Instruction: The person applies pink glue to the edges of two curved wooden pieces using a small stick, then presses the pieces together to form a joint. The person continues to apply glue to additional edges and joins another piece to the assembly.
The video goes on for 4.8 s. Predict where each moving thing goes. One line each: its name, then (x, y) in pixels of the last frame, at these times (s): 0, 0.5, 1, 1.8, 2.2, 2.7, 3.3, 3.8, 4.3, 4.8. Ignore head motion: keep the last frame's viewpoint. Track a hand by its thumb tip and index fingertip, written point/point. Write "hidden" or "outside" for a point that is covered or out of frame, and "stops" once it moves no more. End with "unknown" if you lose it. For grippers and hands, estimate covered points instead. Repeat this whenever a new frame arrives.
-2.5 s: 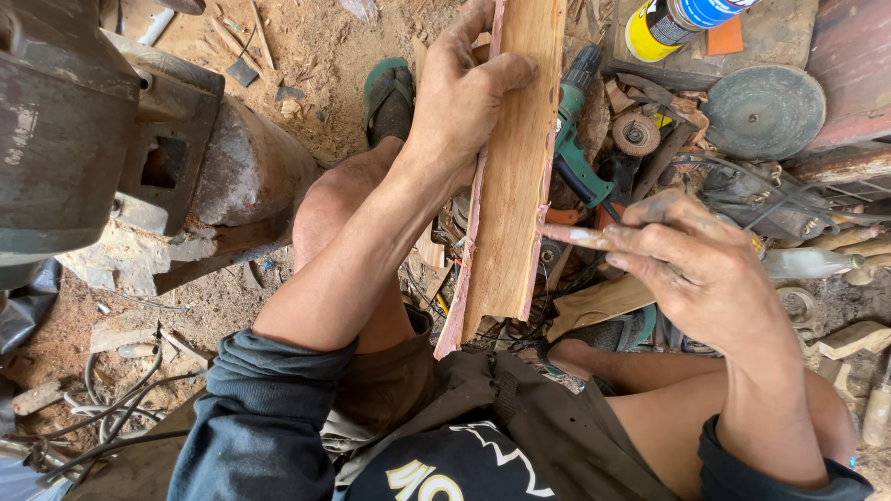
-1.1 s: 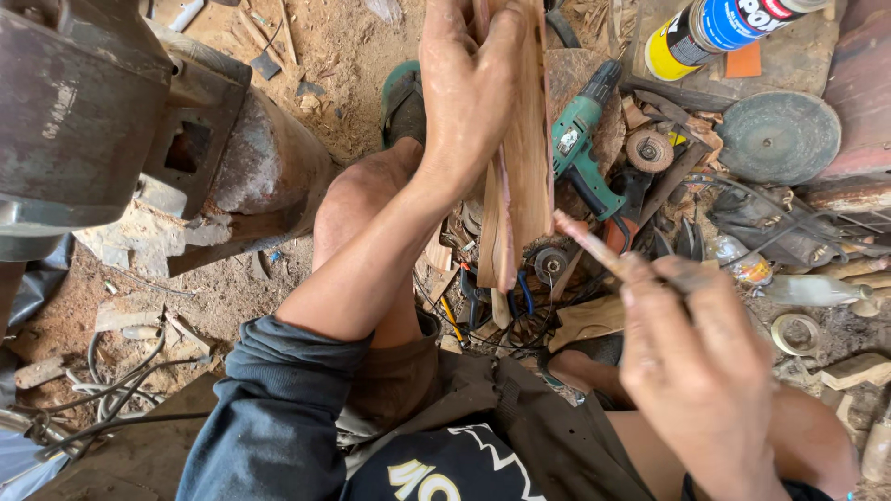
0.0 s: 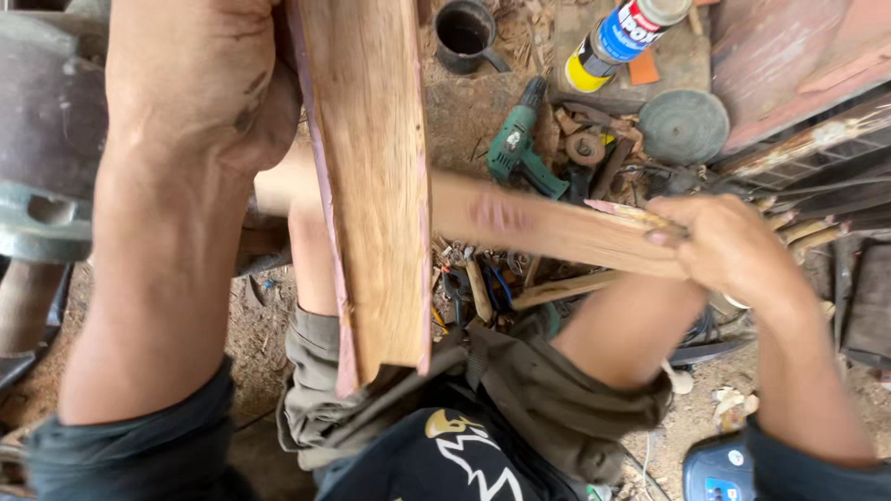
curved hollowed wooden piece: hidden (463, 219) (458, 213) (442, 213) (470, 209) (473, 204) (488, 172) (502, 168) (499, 187) (499, 201)
small glue stick: (633, 216) (641, 159) (586, 247) (489, 279) (587, 257) (535, 283) (624, 168) (589, 46) (555, 102) (591, 73)
flat wooden plank with pink glue patch: (487, 216) (505, 244) (527, 266) stops
right hand: (664, 235)/(641, 209) (639, 203)/(652, 172) (588, 276)/(594, 247) (502, 308)/(499, 289) (582, 291)/(584, 276) (553, 301)/(553, 278) (628, 208)/(632, 190) (592, 90)/(599, 54) (568, 143)/(573, 119) (592, 126)/(600, 108)

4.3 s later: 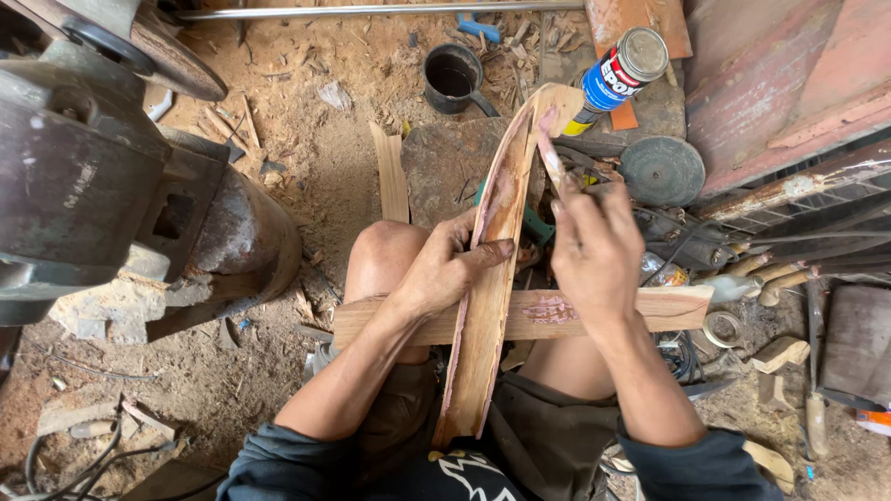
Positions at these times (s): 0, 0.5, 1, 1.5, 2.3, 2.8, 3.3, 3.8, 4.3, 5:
small glue stick: (553, 164) (587, 139) (595, 132) (556, 172) (589, 161) (523, 229) (530, 256) (554, 266) (520, 263) (530, 276)
left hand: (511, 250)/(517, 223) (512, 262)/(524, 237) (505, 260)/(517, 219) (500, 267)/(514, 221) (498, 265)/(510, 216) (503, 261)/(507, 220) (505, 265)/(511, 222) (496, 257)/(500, 209) (489, 255)/(500, 217) (489, 249)/(496, 207)
right hand: (565, 204)/(571, 183) (589, 188)/(597, 173) (604, 176)/(620, 152) (572, 209)/(573, 198) (584, 197)/(596, 185) (541, 255)/(549, 243) (557, 274)/(555, 260) (578, 276)/(575, 263) (560, 278)/(535, 258) (547, 288)/(540, 265)

